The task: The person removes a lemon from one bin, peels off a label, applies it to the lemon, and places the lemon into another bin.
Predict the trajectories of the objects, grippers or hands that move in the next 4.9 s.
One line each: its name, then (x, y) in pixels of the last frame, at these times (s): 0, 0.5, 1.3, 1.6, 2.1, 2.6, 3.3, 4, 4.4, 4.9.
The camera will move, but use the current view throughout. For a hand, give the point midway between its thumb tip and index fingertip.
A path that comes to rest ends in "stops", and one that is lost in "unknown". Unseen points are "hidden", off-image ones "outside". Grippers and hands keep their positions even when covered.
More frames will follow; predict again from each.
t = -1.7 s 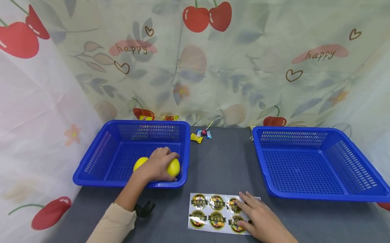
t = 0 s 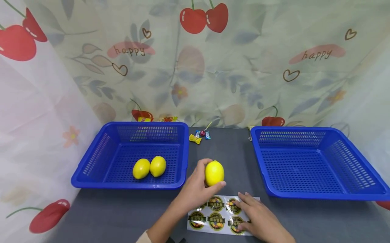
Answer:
yellow lemon: (214, 173) (209, 174) (205, 173) stops
round black and gold sticker: (199, 203) (199, 203) (199, 203) (199, 203) (199, 203) (198, 203) (201, 202) (206, 186) (208, 177) (206, 170)
left hand: (217, 168) (212, 170) (207, 169) (205, 171) (200, 198) (199, 199) (203, 197) (204, 180) (203, 169) (201, 163)
right hand: (234, 211) (235, 212) (235, 211) (234, 211) (235, 211) (235, 211) (234, 211) (235, 211) (233, 204) (227, 184)

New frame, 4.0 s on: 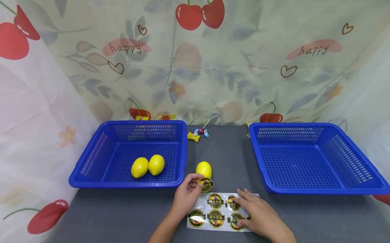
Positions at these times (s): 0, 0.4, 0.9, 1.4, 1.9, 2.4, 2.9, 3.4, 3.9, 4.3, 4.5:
yellow lemon: (204, 171) (204, 171) (204, 171) (205, 173) (206, 173) (210, 175) stops
round black and gold sticker: (205, 184) (207, 175) (205, 167) (205, 167) (206, 167) (211, 169) stops
left hand: (203, 178) (201, 167) (200, 160) (199, 160) (199, 159) (203, 160) stops
right hand: (234, 208) (232, 201) (226, 181) (213, 167) (207, 164) (210, 164) stops

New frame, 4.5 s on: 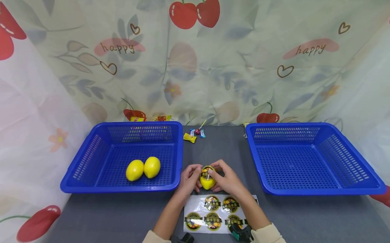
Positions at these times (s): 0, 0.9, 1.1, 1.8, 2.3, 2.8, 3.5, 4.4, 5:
yellow lemon: (207, 179) (208, 179) (208, 179) (208, 178) (210, 176) (224, 156) (266, 133) (261, 147) (260, 148)
round black and gold sticker: (207, 173) (208, 173) (208, 173) (208, 174) (210, 173) (225, 155) (267, 131) (259, 145) (260, 145)
left hand: (201, 165) (204, 168) (203, 168) (202, 171) stops
right hand: (209, 166) (211, 167) (211, 167) (207, 174) (206, 173) (220, 153) (261, 133) (255, 147) (256, 148)

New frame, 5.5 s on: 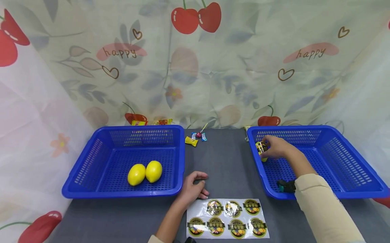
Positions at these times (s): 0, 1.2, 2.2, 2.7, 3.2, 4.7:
yellow lemon: (154, 171) (154, 171) (155, 171) (156, 173) (158, 169) (202, 163)
left hand: (206, 177) (209, 181) (159, 168) (160, 169) (163, 166) (205, 160)
right hand: (259, 148) (243, 215) stops

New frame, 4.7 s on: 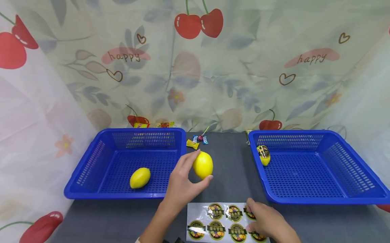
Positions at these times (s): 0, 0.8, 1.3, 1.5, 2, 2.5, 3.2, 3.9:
yellow lemon: (203, 165) (214, 178) (213, 179) (205, 179) stops
round black and gold sticker: (215, 211) (215, 211) (215, 211) (215, 211) (215, 211) (215, 211) (219, 211) (208, 182)
left hand: (206, 162) (216, 173) (214, 173) (211, 178) (214, 207) (214, 206) (214, 206) (203, 175)
right hand: (246, 217) (246, 218) (246, 217) (246, 217) (247, 218) (246, 217) (246, 219) (231, 200)

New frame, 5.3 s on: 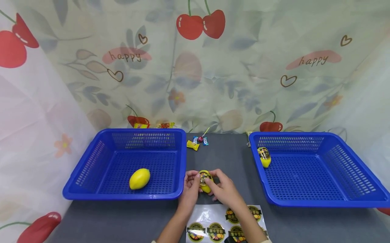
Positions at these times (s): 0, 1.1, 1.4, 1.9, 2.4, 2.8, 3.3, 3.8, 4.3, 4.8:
yellow lemon: (205, 182) (207, 182) (208, 183) (211, 183) (212, 183) (211, 183) (210, 183) (212, 183) (217, 181) (227, 169)
round black and gold sticker: (206, 178) (207, 178) (207, 179) (210, 179) (211, 179) (211, 179) (210, 179) (213, 179) (219, 180) (230, 167)
left hand: (198, 171) (201, 173) (202, 173) (206, 175) (204, 175) (204, 175) (204, 175) (204, 177) (205, 180) (206, 181)
right hand: (206, 174) (207, 173) (206, 171) (209, 171) (213, 171) (213, 171) (214, 172) (215, 171) (212, 177) (222, 165)

